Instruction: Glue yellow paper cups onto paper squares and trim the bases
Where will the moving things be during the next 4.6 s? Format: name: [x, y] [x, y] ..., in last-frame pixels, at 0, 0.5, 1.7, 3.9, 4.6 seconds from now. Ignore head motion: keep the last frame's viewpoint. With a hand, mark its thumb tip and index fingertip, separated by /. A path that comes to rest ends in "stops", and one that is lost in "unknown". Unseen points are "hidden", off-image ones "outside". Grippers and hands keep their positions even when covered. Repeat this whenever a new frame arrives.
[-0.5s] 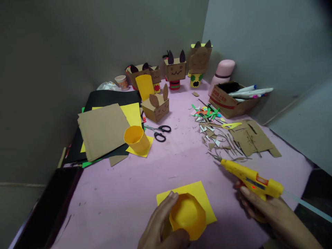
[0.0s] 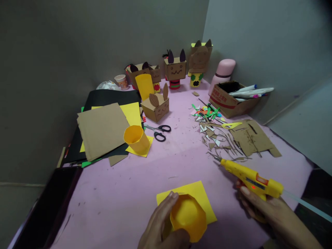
short wide yellow paper cup: hidden [188, 218] [194, 214] hidden [185, 210]
right hand: [239, 185]/[234, 189] [239, 184]/[236, 188] [238, 186]/[233, 189] [236, 188]/[238, 201] [239, 188]/[237, 189]

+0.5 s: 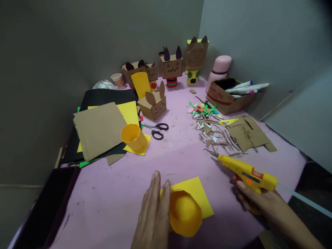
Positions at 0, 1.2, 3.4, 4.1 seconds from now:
short wide yellow paper cup: [185, 213] [190, 209] hidden [183, 206]
left hand: [187, 223]/[168, 184] [201, 232]/[197, 184] [231, 224]/[203, 163] [164, 226]/[164, 196]
right hand: [235, 179]/[232, 183] [235, 180]/[230, 184] [232, 183]/[235, 195] [235, 182]/[233, 184]

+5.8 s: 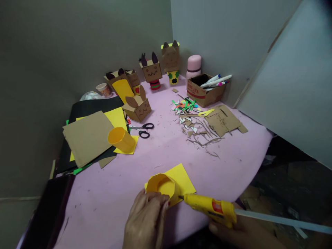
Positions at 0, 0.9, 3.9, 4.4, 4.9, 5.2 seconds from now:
yellow hot glue gun: hidden [212, 212] [221, 122] [219, 122] [223, 127] [223, 127]

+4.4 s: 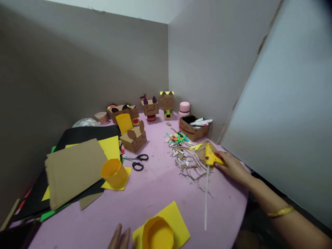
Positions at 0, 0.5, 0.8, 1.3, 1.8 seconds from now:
short wide yellow paper cup: [158, 235] [158, 235] [158, 235] outside outside
right hand: [215, 162]/[214, 155] [204, 211]/[196, 194] [168, 237]/[149, 211] outside/[137, 223] [172, 220]/[164, 190]

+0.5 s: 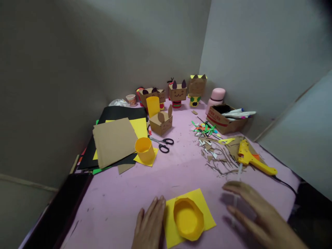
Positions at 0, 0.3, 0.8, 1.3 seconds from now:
short wide yellow paper cup: [188, 219] [188, 219] [179, 222] [185, 222]
left hand: [177, 248]/[164, 204] [180, 248]/[165, 203] [168, 230]/[162, 206] [161, 224]/[160, 200]
right hand: [233, 203]/[225, 185] [194, 215]/[182, 188] outside/[163, 194] [201, 202]/[195, 174]

